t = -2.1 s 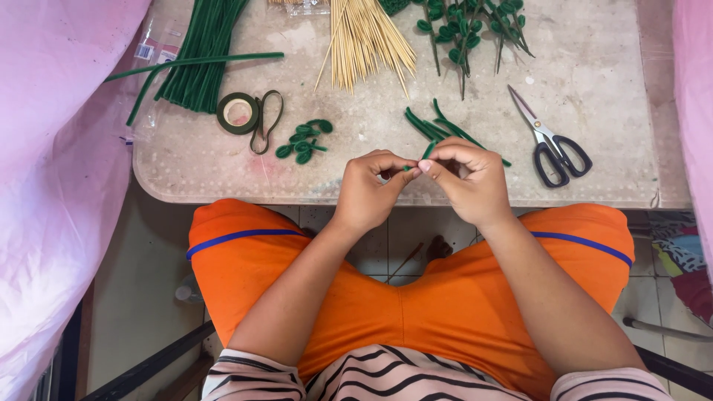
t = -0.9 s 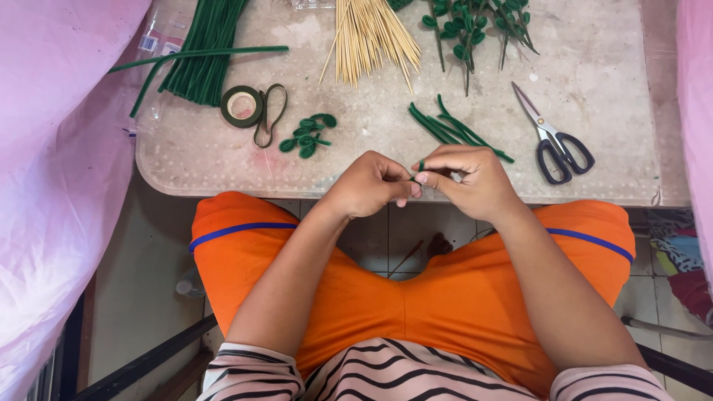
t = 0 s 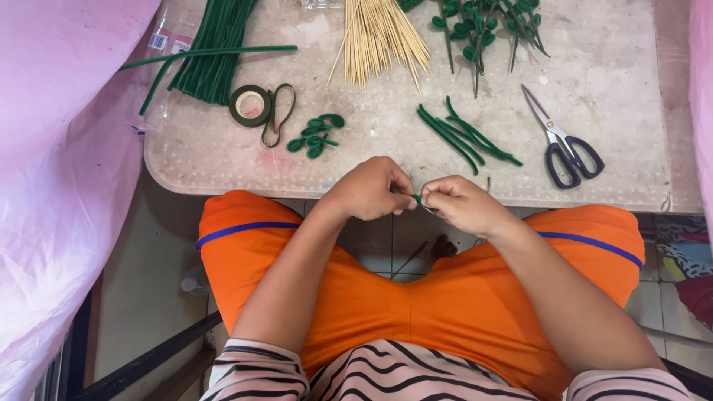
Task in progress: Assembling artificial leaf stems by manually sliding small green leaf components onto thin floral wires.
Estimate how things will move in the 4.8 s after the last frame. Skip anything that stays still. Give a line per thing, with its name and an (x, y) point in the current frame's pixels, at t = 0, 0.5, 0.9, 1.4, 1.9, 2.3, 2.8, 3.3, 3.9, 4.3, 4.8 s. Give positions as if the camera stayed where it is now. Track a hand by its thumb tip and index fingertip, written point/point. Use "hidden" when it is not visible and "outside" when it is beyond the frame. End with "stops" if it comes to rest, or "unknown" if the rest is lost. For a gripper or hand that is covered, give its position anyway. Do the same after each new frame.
green pipe cleaner leaf: (417, 198) (416, 191) (416, 194) (420, 181) (416, 198) (411, 181) (395, 138) stops
green pipe cleaner piece: (475, 134) (475, 134) (475, 134) (475, 134) (475, 134) (475, 134) (473, 131) (456, 173) (425, 193) (432, 177) (432, 182)
left hand: (412, 203)/(417, 206) (405, 198)/(409, 202) (407, 200)/(412, 207) (420, 194)/(420, 200) (412, 205)/(416, 209) (406, 186)/(412, 188) (392, 148)/(393, 132) (427, 146)/(431, 133) (427, 176)/(431, 177) (424, 166)/(427, 163) (424, 180)/(430, 177)
right hand: (429, 202)/(436, 216) (431, 189)/(420, 190) (418, 202)/(430, 201) (426, 177)/(422, 174) (422, 197)/(428, 208) (428, 190)/(431, 205) (476, 140)/(480, 129) (442, 158)/(443, 151) (438, 162)/(430, 158) (436, 173)/(436, 169) (433, 189)/(434, 188)

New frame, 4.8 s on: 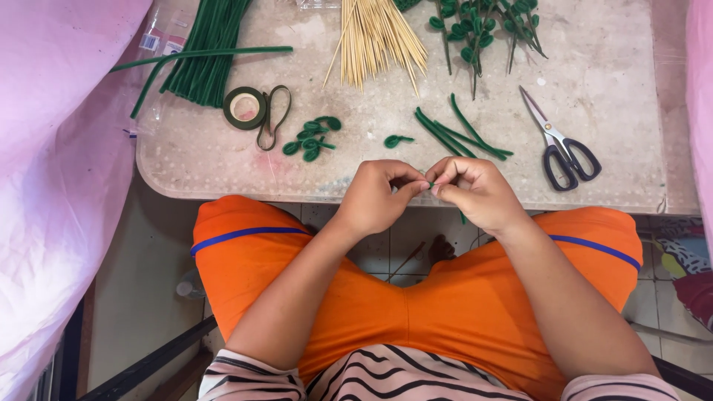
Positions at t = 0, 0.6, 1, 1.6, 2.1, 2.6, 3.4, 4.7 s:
green pipe cleaner piece: (432, 186) (449, 185) (456, 187) (464, 200) (460, 186) (451, 186) (434, 203) (445, 196)
left hand: (424, 183)/(430, 180) (461, 232)/(483, 226) (452, 268)/(482, 265) (452, 197)/(452, 183) (311, 150)/(402, 102) (436, 192)/(441, 170) (428, 184)/(426, 219) (436, 193)/(443, 190)
right hand: (433, 191)/(434, 191) (448, 192)/(450, 190) (457, 193)/(460, 190) (458, 196)/(465, 200) (460, 189)/(468, 189) (454, 189)/(460, 188) (439, 206)/(436, 204) (453, 199)/(449, 194)

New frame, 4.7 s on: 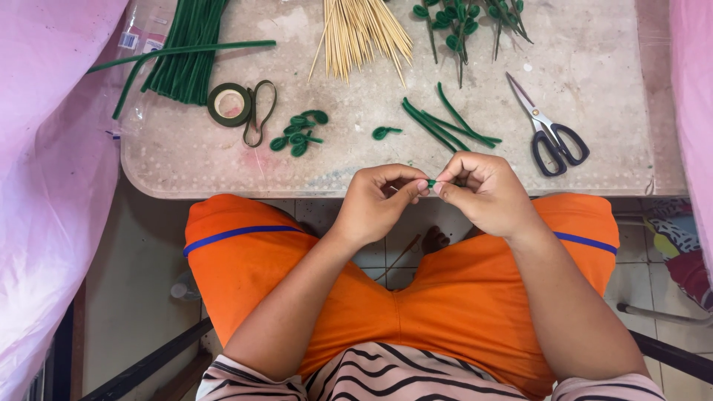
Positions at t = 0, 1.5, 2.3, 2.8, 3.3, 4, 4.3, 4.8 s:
green pipe cleaner piece: (431, 184) (420, 193) (435, 171) (429, 183) (440, 174) (428, 170) (422, 174) (413, 180)
left hand: (424, 182)/(430, 179) (413, 176)/(421, 175) (429, 186)/(430, 181) (412, 195)/(409, 199) (424, 179)/(424, 162) (416, 171)/(410, 182) (415, 185)/(410, 190) (394, 182)/(393, 184)
right hand: (441, 188)/(436, 183) (425, 180)/(426, 167) (430, 178)/(441, 169) (422, 193)/(421, 194) (430, 179)/(432, 181) (432, 170)/(432, 171) (424, 176)/(429, 183) (403, 183)/(402, 188)

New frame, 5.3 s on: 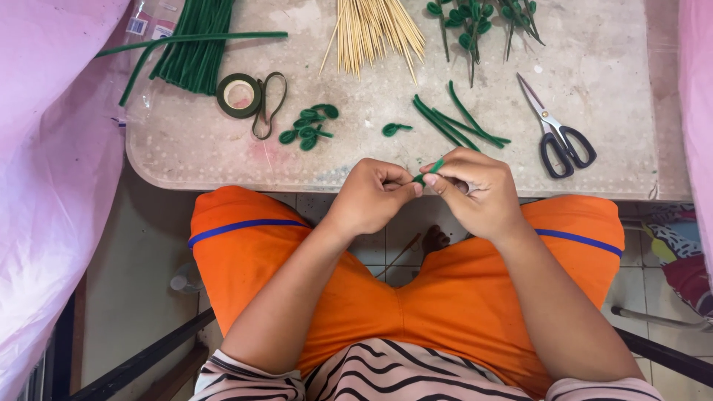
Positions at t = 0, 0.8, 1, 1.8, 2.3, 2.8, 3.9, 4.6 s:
green pipe cleaner piece: (424, 175) (421, 199) (419, 201) (422, 179) (431, 181) (437, 184) (419, 182) (396, 122)
green pipe cleaner piece: (441, 128) (441, 128) (441, 128) (441, 128) (441, 128) (441, 128) (441, 128) (449, 110)
short green pipe cleaner: (448, 125) (448, 125) (448, 125) (448, 125) (448, 125) (448, 125) (448, 125) (459, 111)
left hand: (414, 186)/(418, 193) (425, 215)/(422, 219) (415, 210)/(417, 213) (414, 189)/(423, 183) (420, 184)/(429, 178) (426, 187)/(434, 186) (407, 185)/(414, 185) (392, 142)/(394, 124)
right hand: (426, 171)/(424, 180) (424, 199)/(416, 193) (425, 195)/(418, 199) (428, 178)/(427, 181) (437, 176)/(426, 196) (441, 198)/(448, 209) (433, 184)/(440, 208) (469, 139)/(470, 136)

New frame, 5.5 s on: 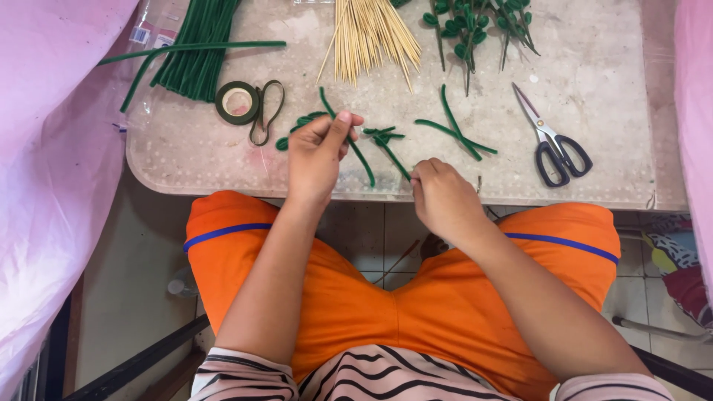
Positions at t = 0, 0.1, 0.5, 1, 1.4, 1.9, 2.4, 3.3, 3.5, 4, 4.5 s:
green pipe cleaner piece: (349, 137) (345, 137) (356, 148) (403, 207) (420, 214) (416, 189) (415, 192) (421, 193) (422, 194) (414, 200) (420, 185)
short green pipe cleaner: (394, 159) (393, 160) (443, 137) (451, 134) stops
left hand: (343, 113)/(358, 119) (339, 113)/(356, 118) (365, 126)/(370, 149) (423, 192)/(425, 200) (422, 184)/(426, 192) (416, 172)/(411, 187) (410, 193)/(407, 192) (409, 180)/(412, 208) (408, 185)/(407, 208) (406, 200)/(409, 214) (401, 159)/(410, 185)
right hand: (416, 184)/(417, 183) (412, 183)/(414, 186) (465, 164)/(465, 159) (428, 167)/(423, 165) (426, 170)/(425, 171) (420, 178)/(419, 175) (422, 190)/(420, 188) (420, 189)/(416, 194) (419, 186)/(415, 191) (419, 196)/(414, 209) (428, 182)/(424, 190)

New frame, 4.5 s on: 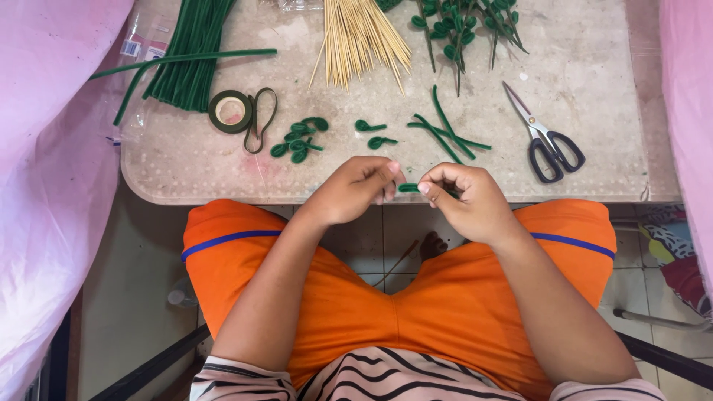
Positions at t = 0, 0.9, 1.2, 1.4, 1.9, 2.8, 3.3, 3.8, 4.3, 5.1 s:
green pipe cleaner piece: (414, 187) (417, 188) (419, 181) (423, 178) (415, 172) (409, 153) (430, 169) (439, 148) (433, 148) (429, 140)
left hand: (395, 162)/(404, 188) (404, 172)/(405, 201) (405, 160)/(409, 189) (418, 173)/(424, 175) (400, 169)/(409, 169) (403, 151)/(409, 154) (411, 165)/(423, 165) (423, 160)/(420, 146) (418, 154)/(421, 153) (413, 156)/(415, 157)
right hand: (422, 184)/(419, 192) (424, 187)/(420, 192) (429, 178)/(426, 183) (427, 174)/(424, 179) (428, 172)/(422, 175) (427, 194)/(415, 153) (424, 167)/(419, 164) (431, 152)/(428, 152) (438, 148)/(438, 155) (429, 145)/(427, 152)

